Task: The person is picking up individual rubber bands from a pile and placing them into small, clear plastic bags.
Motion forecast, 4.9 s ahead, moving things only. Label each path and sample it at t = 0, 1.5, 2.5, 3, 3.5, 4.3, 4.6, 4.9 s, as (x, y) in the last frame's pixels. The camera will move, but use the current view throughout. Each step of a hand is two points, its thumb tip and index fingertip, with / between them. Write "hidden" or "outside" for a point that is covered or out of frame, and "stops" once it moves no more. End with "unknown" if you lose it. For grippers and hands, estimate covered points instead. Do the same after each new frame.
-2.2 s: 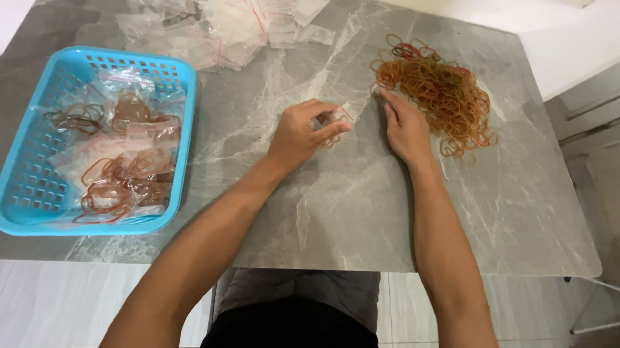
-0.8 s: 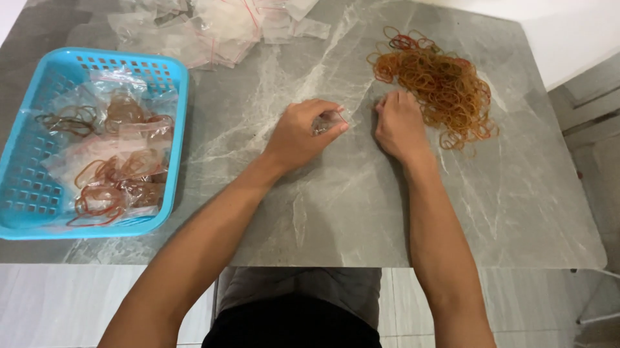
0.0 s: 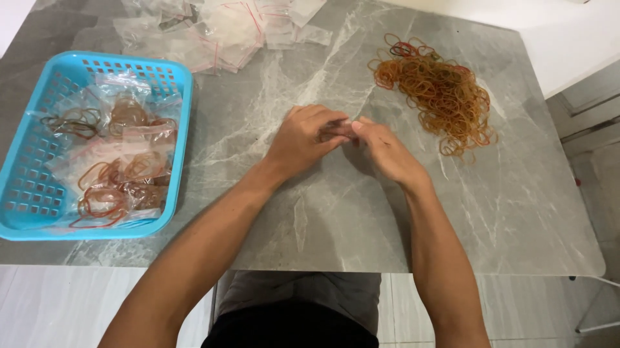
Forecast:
small clear zip bag of rubber bands: (338, 130) (331, 126) (317, 116) (320, 118) (332, 126) (329, 129) stops
thin amber rubber band: (489, 137) (483, 139) (447, 120) (435, 117) (354, 123) hidden hidden hidden
left hand: (344, 137)/(346, 116) (342, 130)/(341, 116) (321, 99)/(324, 97) (329, 106)/(328, 98) (347, 140)/(346, 120) (345, 143)/(347, 120) (343, 139)/(345, 119) (342, 137)/(342, 117)
right hand: (349, 121)/(337, 135) (473, 138)/(478, 138) (451, 115)/(454, 105) (435, 108)/(437, 101) (360, 112)/(369, 106) (345, 128)/(333, 142) (373, 106)/(344, 93) (393, 105)/(396, 109)

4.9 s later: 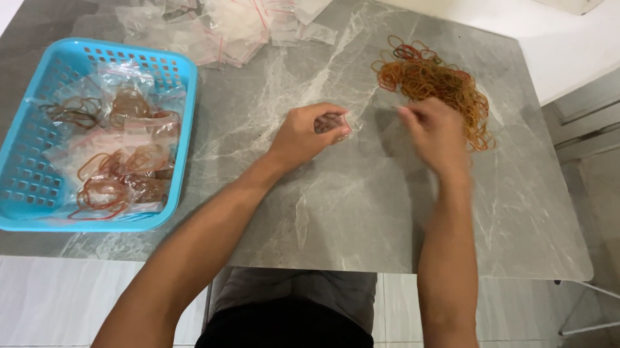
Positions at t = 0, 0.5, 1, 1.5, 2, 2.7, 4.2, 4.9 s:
small clear zip bag of rubber bands: (332, 124) (332, 124) (332, 123) (329, 124) (332, 126) (329, 123) (338, 137) (333, 145)
thin amber rubber band: hidden (453, 151) (462, 138) (427, 120) (376, 115) (347, 116) hidden (341, 122)
left hand: (348, 136)/(349, 116) (347, 129)/(347, 117) (348, 127)/(349, 116) (348, 129)/(350, 116) (351, 135)/(352, 119) (350, 130)/(350, 109) (349, 130)/(341, 125) (346, 122)/(344, 128)
right hand: (399, 107)/(401, 111) (455, 151)/(469, 162) (463, 125)/(473, 135) (429, 106)/(434, 108) (380, 113)/(385, 104) (362, 126)/(348, 115) (351, 123)/(353, 120) (350, 132)/(351, 133)

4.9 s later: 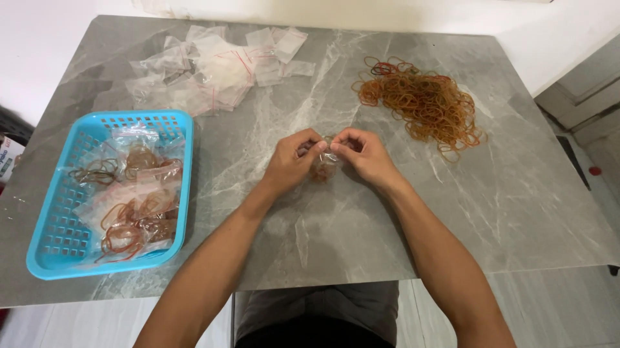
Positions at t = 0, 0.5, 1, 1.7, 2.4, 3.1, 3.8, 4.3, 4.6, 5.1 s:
small clear zip bag of rubber bands: (324, 164) (321, 160) (322, 165) (323, 139) (117, 198) stops
small clear zip bag: hidden hidden hidden hidden hidden (242, 97) (327, 148) stops
left hand: (325, 141)/(325, 147) (316, 135)/(316, 144) (320, 139)/(316, 146) (299, 124)/(309, 137) (317, 137)/(318, 150) (324, 156)/(315, 164) (336, 154)/(326, 151) (330, 144)/(327, 146) stops
right hand: (331, 150)/(332, 151) (329, 148)/(331, 160) (316, 154)/(317, 164) (332, 122)/(331, 126) (102, 232)/(137, 208) (245, 105)/(245, 108) (329, 146)/(331, 140) (331, 147)/(331, 139) (327, 155)/(327, 147) (327, 155)/(324, 152)

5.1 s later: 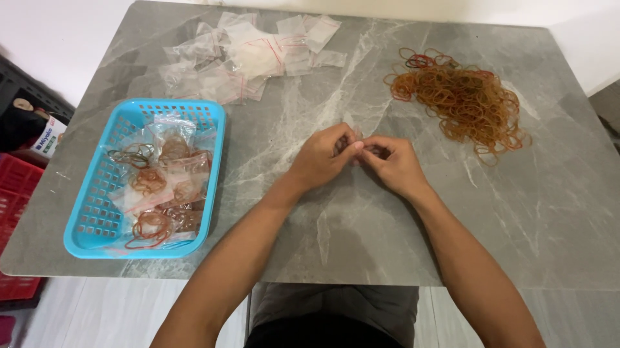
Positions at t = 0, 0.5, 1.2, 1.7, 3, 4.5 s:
small clear zip bag: (356, 149) (354, 151) (355, 145) (359, 142) (353, 136) (345, 134)
thin amber rubber band: (356, 133) (356, 133) hidden hidden (378, 133) (350, 131)
left hand: (362, 144)/(354, 148) (360, 145)/(358, 146) (357, 149)/(358, 133) (369, 161)/(366, 124) (361, 148)/(359, 121) (350, 144)/(352, 117)
right hand: (355, 153)/(352, 150) (354, 157)/(359, 156) (364, 142)/(369, 143) (365, 140)/(367, 146) (384, 130)/(385, 128) (482, 118)/(482, 110)

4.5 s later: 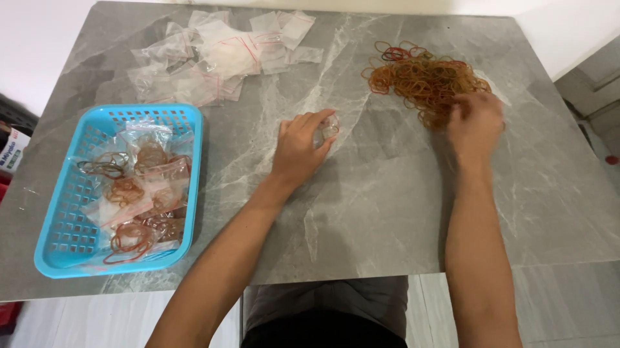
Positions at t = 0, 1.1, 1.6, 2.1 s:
thin amber rubber band: hidden (447, 108) (418, 113) (398, 127)
right hand: (458, 106)/(458, 99) (458, 93)/(461, 96) (421, 113)/(421, 110) (402, 116)/(396, 119)

